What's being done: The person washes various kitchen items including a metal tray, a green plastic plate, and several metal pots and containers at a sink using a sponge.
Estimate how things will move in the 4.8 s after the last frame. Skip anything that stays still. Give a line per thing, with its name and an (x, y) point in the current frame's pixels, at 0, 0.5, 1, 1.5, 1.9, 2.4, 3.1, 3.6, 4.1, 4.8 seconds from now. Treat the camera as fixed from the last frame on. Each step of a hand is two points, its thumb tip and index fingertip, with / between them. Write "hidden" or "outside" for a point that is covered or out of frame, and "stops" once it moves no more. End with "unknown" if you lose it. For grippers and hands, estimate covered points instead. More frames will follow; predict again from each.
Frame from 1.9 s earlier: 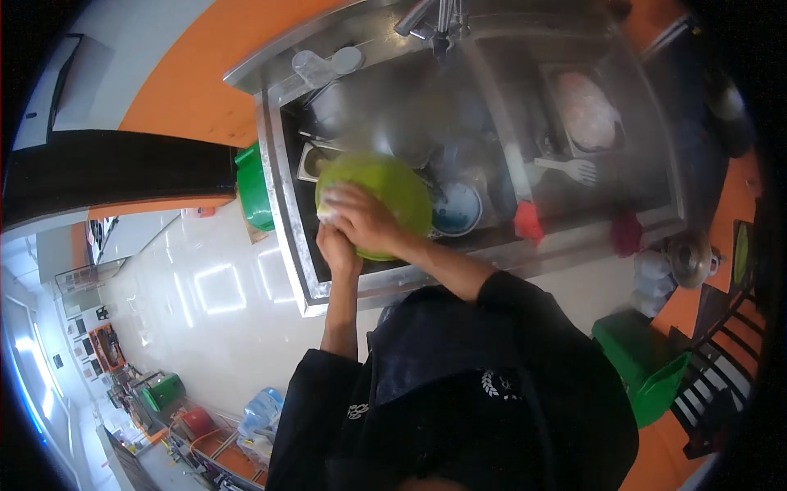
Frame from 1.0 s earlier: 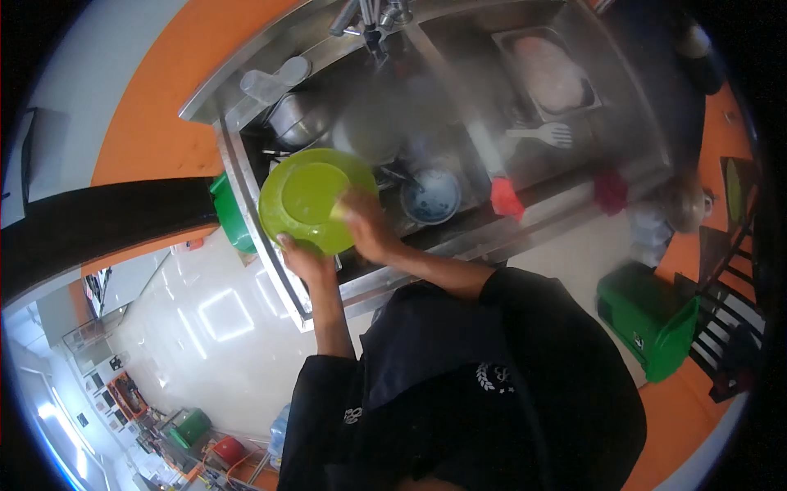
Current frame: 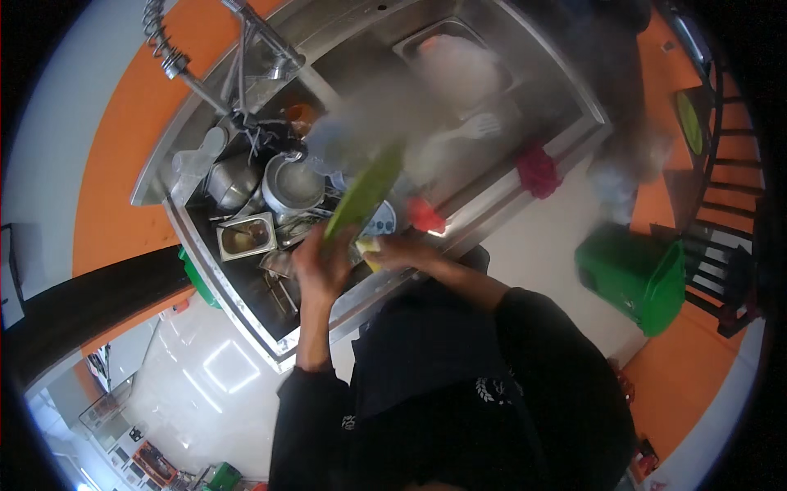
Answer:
green plastic plate: (366, 194) (446, 155) (444, 155) (431, 152) stops
yellow sponge: (369, 252) (380, 246) (391, 241) (403, 241) (375, 226) (386, 235) (383, 232) (378, 235) (383, 233) (374, 236)
rectangular metal tray: (280, 263) (280, 263) (280, 263) (284, 259) (286, 256) (284, 269) (278, 295) (274, 297) stops
steel pot with yellow residue: hidden hidden hidden hidden hidden hidden hidden (281, 287) (258, 284) (283, 254)
left hand: (346, 230)/(341, 219) (448, 170)/(452, 162) (466, 178)/(467, 171) (366, 202)/(362, 188) (303, 269)/(302, 273) (300, 275)/(297, 277) (283, 286)/(283, 283) (263, 300)/(268, 292) (278, 294)/(273, 290) (313, 283)/(311, 273)
right hand: (365, 251)/(369, 243) (374, 259)/(365, 251) (389, 249)/(384, 244) (390, 237)/(395, 222) (362, 228)/(374, 220) (374, 235)/(382, 229) (374, 230)/(377, 224) (369, 232)/(372, 227) (374, 229)/(377, 225) (367, 227)/(366, 220)

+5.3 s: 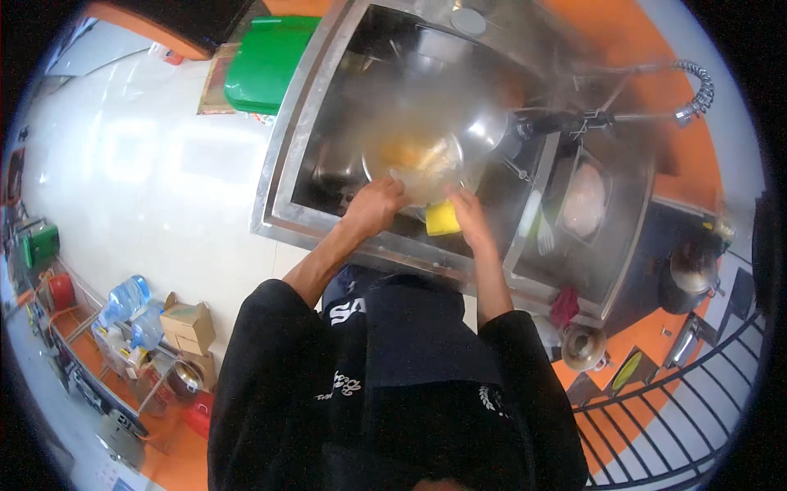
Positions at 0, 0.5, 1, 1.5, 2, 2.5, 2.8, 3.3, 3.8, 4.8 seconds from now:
yellow sponge: (443, 218) (414, 222) (361, 229) (342, 217) (347, 202) (358, 197) (361, 197) (383, 188) (415, 194) (422, 215)
steel pot with yellow residue: (413, 156) (396, 167) (306, 168) (289, 167) (306, 128) (322, 121) (331, 120) (350, 115) (406, 117) (406, 108)
soiled clear plastic bag: (429, 158) (428, 164) (388, 173) (407, 131) (351, 55) (315, 59) (296, 74) (296, 91) (296, 91) hidden
crumpled blue plastic: hidden hidden hidden hidden hidden (213, 70) (213, 70) (213, 70) (230, 73) hidden
left hand: (395, 207)/(405, 200) (418, 164)/(415, 157) (393, 168)/(394, 161) (393, 113)/(393, 107) (334, 31)/(340, 26) (302, 31)/(304, 30) (268, 57)/(272, 48) (185, 139)/(189, 127) (204, 78)/(208, 68) (251, 108)/(258, 94)
right hand: (450, 188)/(447, 195) (433, 197)/(431, 205) (389, 216)/(387, 212) (371, 204)/(368, 199) (378, 191)/(372, 192) (387, 187)/(383, 185) (390, 192)/(387, 188) (413, 179)/(410, 176) (445, 184)/(440, 180) (450, 200)/(447, 196)

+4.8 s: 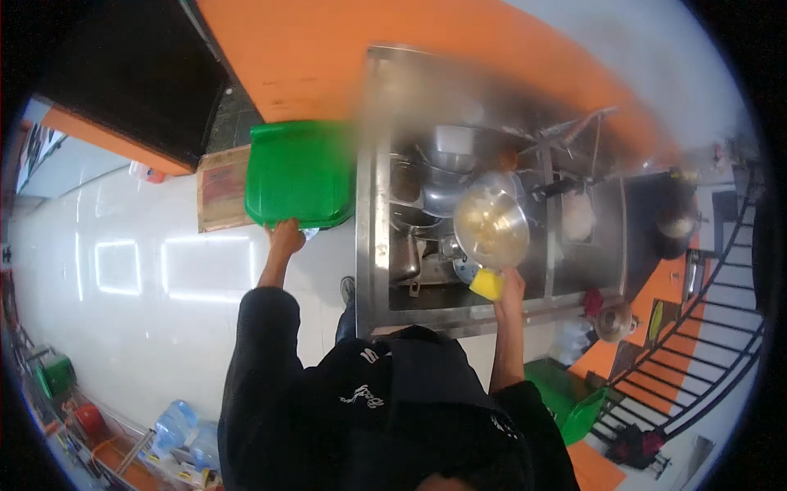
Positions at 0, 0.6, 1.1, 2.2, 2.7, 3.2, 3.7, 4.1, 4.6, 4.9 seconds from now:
yellow sponge: (487, 285) (481, 199) (492, 195) (479, 274) (469, 266) (471, 282) (474, 264) (469, 265) (480, 263) (481, 208)
steel pot with yellow residue: (492, 228) (504, 162) (517, 161) (514, 188) stops
metal saucepan with black handle: (490, 197) (490, 197) (490, 197) (490, 197) (480, 207) (491, 198) (493, 195) (481, 207) (478, 212) (493, 231)
left hand: (294, 233)/(293, 217) (338, 278)/(337, 266) (374, 294)/(372, 284) (483, 248)/(479, 235) (478, 238)/(461, 231) (490, 231)/(477, 231) (498, 224)/(484, 225) (472, 239)/(460, 235) (466, 252)/(461, 254) (468, 266)/(459, 258)
right hand: (504, 268)/(499, 264) (498, 191)/(493, 192) (508, 185)/(501, 189) (477, 259)/(479, 251) (460, 272)/(469, 257) (464, 263)/(468, 253) (476, 259)/(475, 256) (474, 260)/(471, 257) (487, 256)/(482, 258) (480, 223)/(479, 213)

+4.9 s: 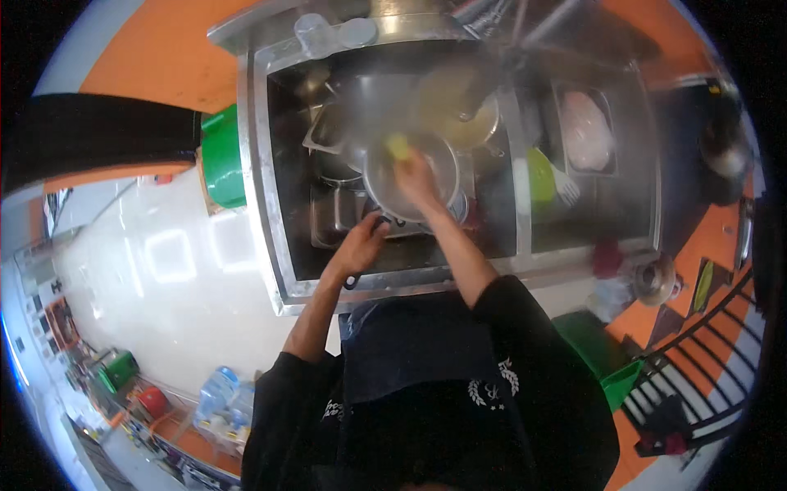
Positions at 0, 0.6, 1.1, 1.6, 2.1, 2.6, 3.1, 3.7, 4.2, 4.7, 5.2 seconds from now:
yellow sponge: (400, 147) (349, 180) hidden hidden hidden hidden (394, 198) (347, 150) (378, 157) (405, 163) (385, 176)
metal saucepan with black handle: (411, 176) (382, 189) (344, 200) (361, 208) (349, 199) (362, 198) (333, 182) (373, 184) (379, 204) (374, 196) (361, 188)
left hand: (381, 225)/(378, 215) (369, 240)/(363, 231) (348, 244)/(344, 238) (357, 260)/(351, 245) (335, 248)/(333, 235) (348, 251)/(344, 240) (326, 225)/(315, 225) (341, 230)/(334, 221) (333, 238)/(330, 224) (332, 233)/(328, 214) (339, 237)/(327, 223)
right hand: (397, 168)/(400, 154) (348, 186)/(344, 187) (373, 216)/(374, 210) (367, 165)/(373, 164) (367, 218)/(359, 210) (353, 177)/(355, 164) (388, 178)/(381, 183) (329, 186)/(333, 183) (341, 177)/(343, 173) (391, 144)/(388, 145) (364, 160)/(368, 157)

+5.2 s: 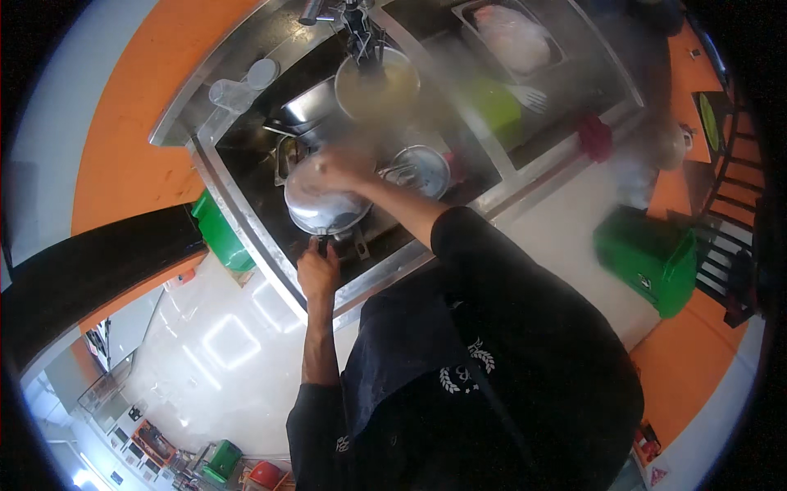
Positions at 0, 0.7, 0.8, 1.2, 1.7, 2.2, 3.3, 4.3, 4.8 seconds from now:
yellow sponge: (348, 174) (331, 205) (327, 208) (313, 218) (363, 223) (444, 212) (495, 148) (404, 190) (417, 196)
metal saucepan with black handle: (327, 194) (289, 188) (296, 193) (280, 191) (327, 165) (403, 129) (463, 98) (479, 85) (479, 85)
metal saucepan with black handle: hidden hidden hidden hidden hidden (319, 166) (340, 161) (294, 199) (271, 207)
left hand: (331, 245)/(318, 239) (329, 234)/(313, 229) (335, 235)/(320, 231) (326, 230)/(306, 224) (343, 238)/(322, 218) (409, 229)/(409, 223) (348, 203)/(336, 209) (325, 256)/(332, 265) (313, 265)/(321, 272)
right hand: (322, 170)/(325, 166) (333, 188)/(338, 172) (336, 177)/(341, 167) (318, 224)/(318, 223) (350, 204)/(351, 212) (426, 200)/(429, 195) (479, 133)/(479, 133) (408, 194)/(408, 187) (420, 194)/(419, 187)

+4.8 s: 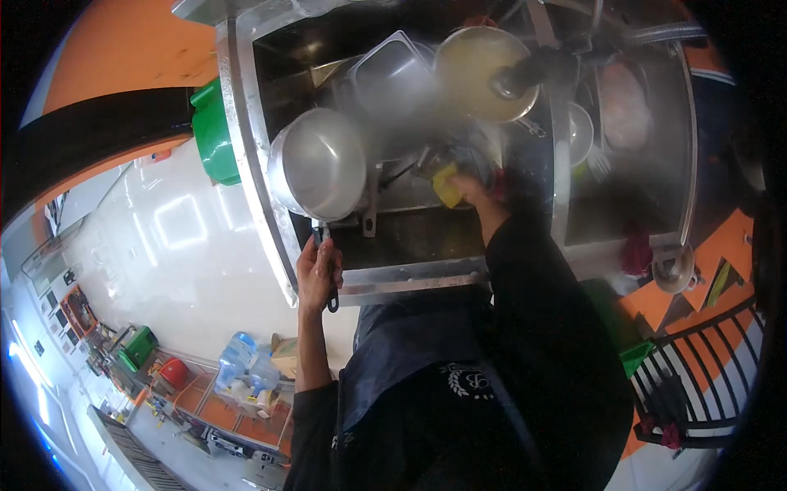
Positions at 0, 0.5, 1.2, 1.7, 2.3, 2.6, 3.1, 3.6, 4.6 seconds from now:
yellow sponge: (448, 184) (429, 197) (465, 173) (384, 185) hidden hidden hidden hidden (406, 192)
metal saucepan with black handle: (318, 164) (340, 166) (357, 178) (363, 197) (355, 191) (370, 194) (367, 198) (378, 201) (384, 181)
left hand: (330, 239)/(334, 249) (342, 239)/(348, 240) (363, 232)/(363, 218) (363, 224)/(354, 204) (370, 230)/(360, 208) (365, 224)/(358, 202) (363, 230)/(356, 213) (365, 232)/(360, 215) (371, 208)/(366, 190)
right hand: (452, 185)/(455, 176) (427, 197)/(420, 174) (458, 175)/(460, 160) (392, 190)/(392, 186) (368, 142)/(362, 128) (404, 151)/(398, 135) (401, 174)/(390, 159) (404, 169)/(397, 155) (402, 189)/(399, 179)

